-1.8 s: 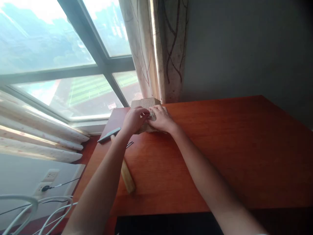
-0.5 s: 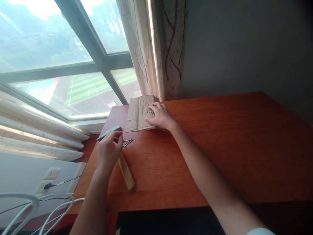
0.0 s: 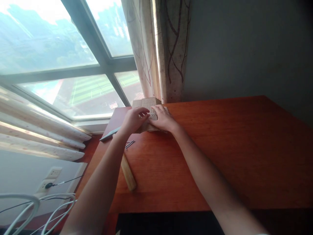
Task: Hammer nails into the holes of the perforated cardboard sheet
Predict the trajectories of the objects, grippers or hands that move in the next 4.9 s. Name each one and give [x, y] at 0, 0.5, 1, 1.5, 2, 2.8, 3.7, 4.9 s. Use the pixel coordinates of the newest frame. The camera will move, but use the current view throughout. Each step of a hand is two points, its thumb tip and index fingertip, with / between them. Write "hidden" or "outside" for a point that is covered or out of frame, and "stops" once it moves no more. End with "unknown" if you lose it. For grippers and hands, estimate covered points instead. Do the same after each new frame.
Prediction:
steel nail: [149, 114] [141, 104] [130, 140] hidden hidden hidden hidden hidden
steel nail: hidden hidden hidden hidden [147, 120] [125, 124] hidden hidden
left hand: [150, 116]/[149, 114] [139, 103]/[138, 102] [130, 140]/[128, 139] [130, 142]/[128, 140] [146, 119]/[147, 119] [126, 120]/[123, 119] [122, 126]/[122, 125] [125, 133]/[124, 133]

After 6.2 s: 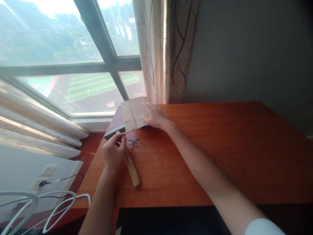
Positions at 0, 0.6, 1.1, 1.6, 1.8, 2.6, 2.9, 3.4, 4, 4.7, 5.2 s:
left hand: [125, 137]/[125, 136] [182, 144]/[184, 148] [185, 140]/[183, 147] [185, 140]/[184, 146] [185, 140]/[184, 146] [185, 142]/[185, 148] [185, 144]/[185, 150] [185, 145]/[185, 152] [186, 145]/[185, 152] [185, 146]/[186, 152] [185, 148]/[186, 153]
right hand: [145, 117]/[142, 105] [183, 130]/[174, 134] [176, 134]/[171, 139] [177, 133]/[170, 139] [176, 133]/[171, 139] [176, 135]/[172, 138] stops

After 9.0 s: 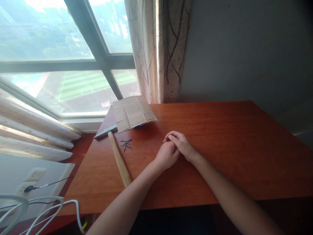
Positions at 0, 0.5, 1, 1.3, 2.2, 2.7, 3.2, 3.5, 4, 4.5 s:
perforated cardboard sheet: [134, 113] [134, 113] [134, 113] [134, 113] [135, 111] [148, 117] [176, 131] stops
left hand: [178, 149]/[180, 153] [177, 149]/[180, 152] [178, 149]/[180, 152] [180, 150]/[182, 152] [134, 111]/[132, 106] [147, 119]/[147, 113] [175, 134]/[176, 126] [175, 134]/[176, 126] [161, 135]/[163, 132] [123, 143]/[122, 143]
right hand: [169, 136]/[167, 140] [169, 136]/[167, 139] [168, 136]/[167, 139] [174, 132]/[172, 133] [176, 133]/[173, 126] [180, 129]/[177, 124] [182, 128]/[179, 123] [180, 131]/[176, 124] [182, 129]/[179, 123] [193, 121]/[191, 122]

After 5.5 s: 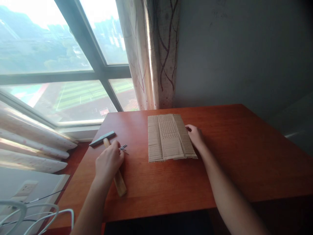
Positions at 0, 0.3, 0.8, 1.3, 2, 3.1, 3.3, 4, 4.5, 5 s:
perforated cardboard sheet: [169, 136] [169, 136] [169, 136] [169, 136] [169, 136] [169, 136] [169, 136] [166, 135] [169, 146] [170, 146]
hammer with wooden handle: [117, 175] [117, 175] [117, 175] [113, 160] [137, 149] [235, 122] [230, 123] [212, 121] [216, 123] [218, 122]
left hand: [122, 150]/[119, 150] [122, 149]/[120, 149] [123, 149]/[123, 147] [116, 155]/[107, 155] [140, 149]/[127, 134] [148, 170]/[153, 165] [129, 166]/[132, 164] [159, 127]/[157, 119] [158, 141]/[153, 133] [132, 142]/[130, 138]
right hand: [185, 129]/[182, 129] [185, 129]/[182, 130] [184, 130]/[182, 131] [185, 129]/[182, 130] [193, 120]/[190, 119] [238, 111]/[232, 121] [229, 113]/[226, 122] [209, 115]/[207, 123] [213, 116]/[212, 125] [212, 117]/[211, 127]

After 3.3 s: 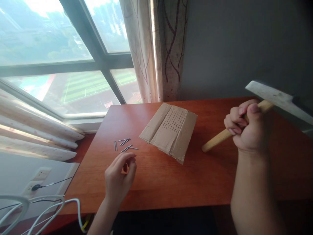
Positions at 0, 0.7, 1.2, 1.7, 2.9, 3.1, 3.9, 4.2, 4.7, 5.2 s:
perforated cardboard sheet: [169, 130] [171, 130] [174, 141] stops
hammer with wooden handle: [247, 117] [226, 115] [231, 117] [233, 116] stops
left hand: [132, 160]/[135, 158] [163, 120]/[160, 112] [162, 135]/[157, 126] [135, 135]/[133, 131] [128, 143]/[128, 140] [132, 149]/[134, 148] [129, 155]/[130, 156] [126, 154]/[129, 154] [127, 153]/[130, 154] [121, 151]/[121, 151]
right hand: [250, 105]/[243, 116] [222, 107]/[218, 117] [227, 109]/[224, 119] stops

